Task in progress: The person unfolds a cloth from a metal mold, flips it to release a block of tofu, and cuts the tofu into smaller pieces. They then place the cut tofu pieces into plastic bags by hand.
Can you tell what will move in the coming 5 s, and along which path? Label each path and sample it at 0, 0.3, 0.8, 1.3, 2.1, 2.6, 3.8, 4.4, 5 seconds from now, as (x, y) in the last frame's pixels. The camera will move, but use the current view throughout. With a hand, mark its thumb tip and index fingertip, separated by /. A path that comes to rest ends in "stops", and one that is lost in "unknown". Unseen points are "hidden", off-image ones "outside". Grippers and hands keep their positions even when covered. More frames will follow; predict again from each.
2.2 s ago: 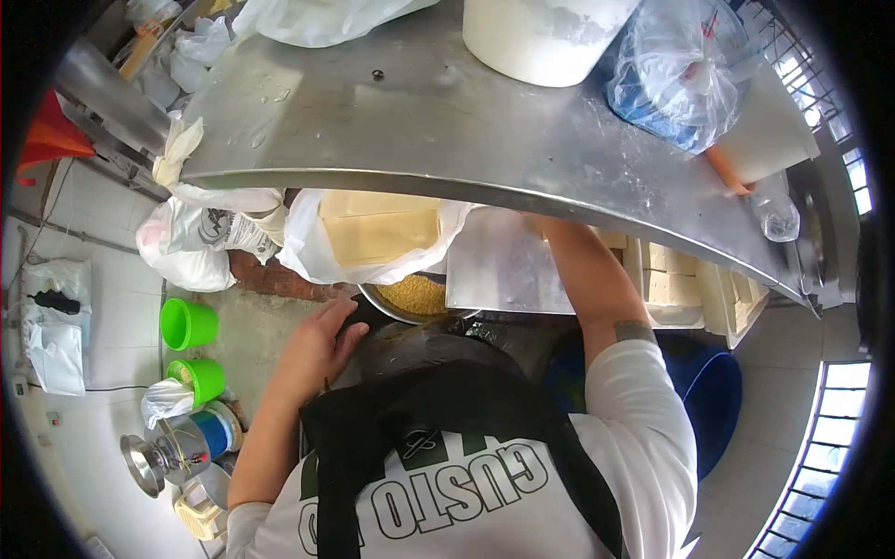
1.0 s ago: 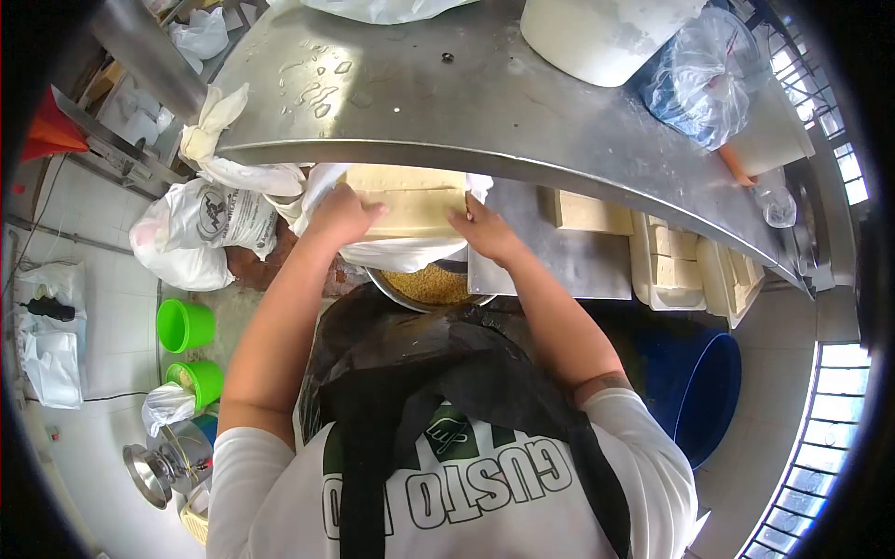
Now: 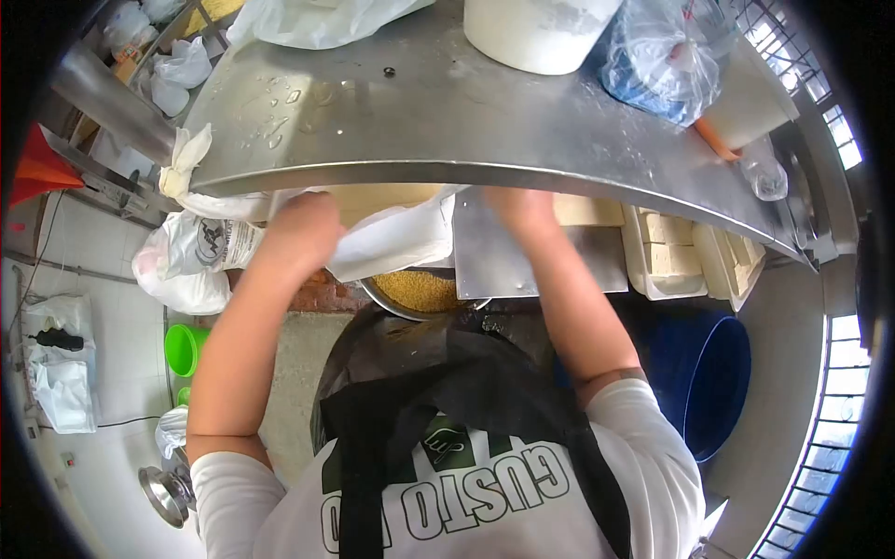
long tofu slab: (585, 211) (585, 211) (585, 211) (585, 211) (601, 225) (476, 226) (377, 230) (377, 230) hidden
long tofu slab: hidden hidden hidden hidden hidden hidden hidden (566, 226) (366, 200)
left hand: (329, 221)/(321, 190) (358, 200)/(337, 186) (350, 184)/(324, 182) (486, 268)/(480, 232) (590, 223)/(576, 224) (405, 218)/(385, 178) (424, 309)/(422, 274) (453, 306)/(438, 278) (314, 187)/(307, 180)
right hand: (484, 156)/(477, 146) (430, 175)/(433, 155) (421, 185)/(432, 171) (531, 254)/(544, 237) (588, 252)/(572, 253) (556, 202)/(559, 177) (601, 185)/(604, 175) (610, 207)/(613, 199) (425, 145)/(417, 138)

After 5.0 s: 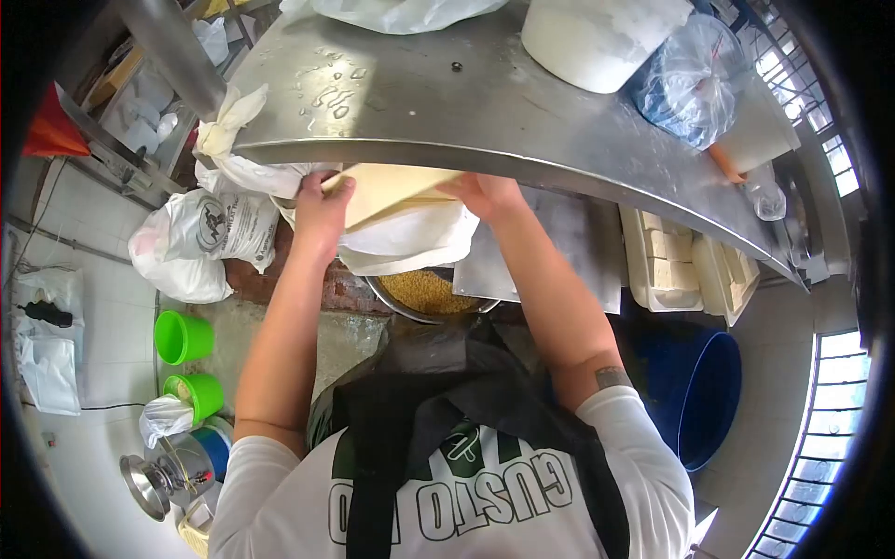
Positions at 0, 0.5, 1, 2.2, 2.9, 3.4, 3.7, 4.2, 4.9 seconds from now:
tub lined with white plastic bag: (399, 226) (399, 226) (399, 226) (340, 207) (362, 97) (370, 88) (375, 105) (382, 132) (382, 132)
long tofu slab: (396, 191) (418, 213) (428, 222) hidden hidden hidden hidden hidden hidden
left hand: (347, 173)/(337, 165) (375, 199)/(346, 176) (391, 247)/(390, 193) (299, 165)/(322, 144) (348, 72)/(355, 67) (325, 89)/(322, 87) (309, 113)/(315, 92) (328, 306)/(325, 306) (503, 290)/(519, 263)
right hand: (460, 144)/(450, 137) (460, 209)/(476, 184) (453, 253)/(456, 198) (501, 92)/(485, 90) (441, 85)/(439, 88) (432, 86)/(433, 90) (432, 105)/(440, 109) (475, 433)/(476, 431) (471, 510)/(480, 511)

